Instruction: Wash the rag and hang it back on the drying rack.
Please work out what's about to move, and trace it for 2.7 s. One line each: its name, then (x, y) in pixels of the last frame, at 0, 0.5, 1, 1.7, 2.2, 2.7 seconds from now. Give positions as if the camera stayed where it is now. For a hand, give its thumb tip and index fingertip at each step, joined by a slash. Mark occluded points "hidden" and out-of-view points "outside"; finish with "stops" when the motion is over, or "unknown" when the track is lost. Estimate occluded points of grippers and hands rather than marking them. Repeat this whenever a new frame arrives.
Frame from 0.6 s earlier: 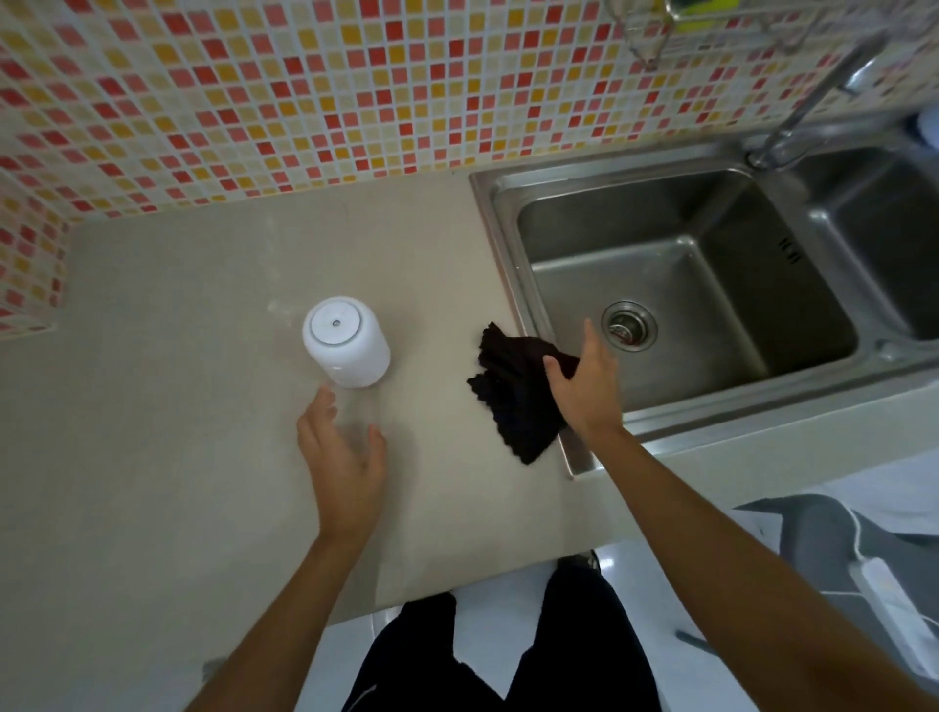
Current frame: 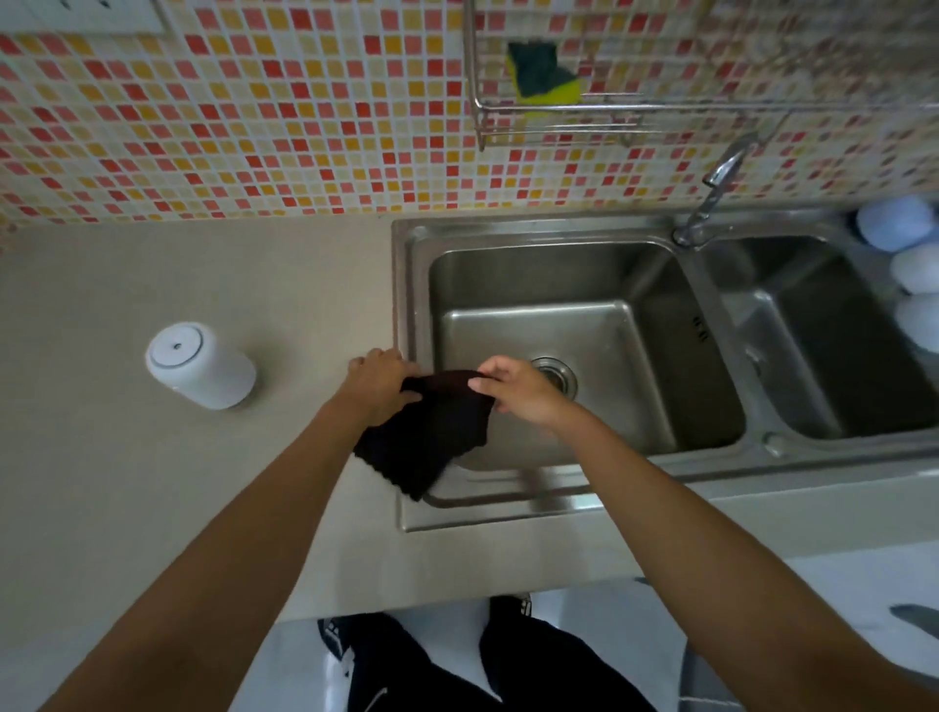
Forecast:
dark cloth rag: (427, 429) (527, 333) (571, 288) (631, 256) (649, 224) (730, 52)
left hand: (418, 390)/(422, 375) (517, 297)/(518, 299) (579, 229)/(576, 229) (604, 243)/(596, 224) (613, 184)/(606, 184) outside
right hand: (471, 384)/(478, 384) (571, 314)/(587, 313) (600, 287)/(597, 268) (663, 241)/(646, 205) (695, 202)/(686, 186) outside

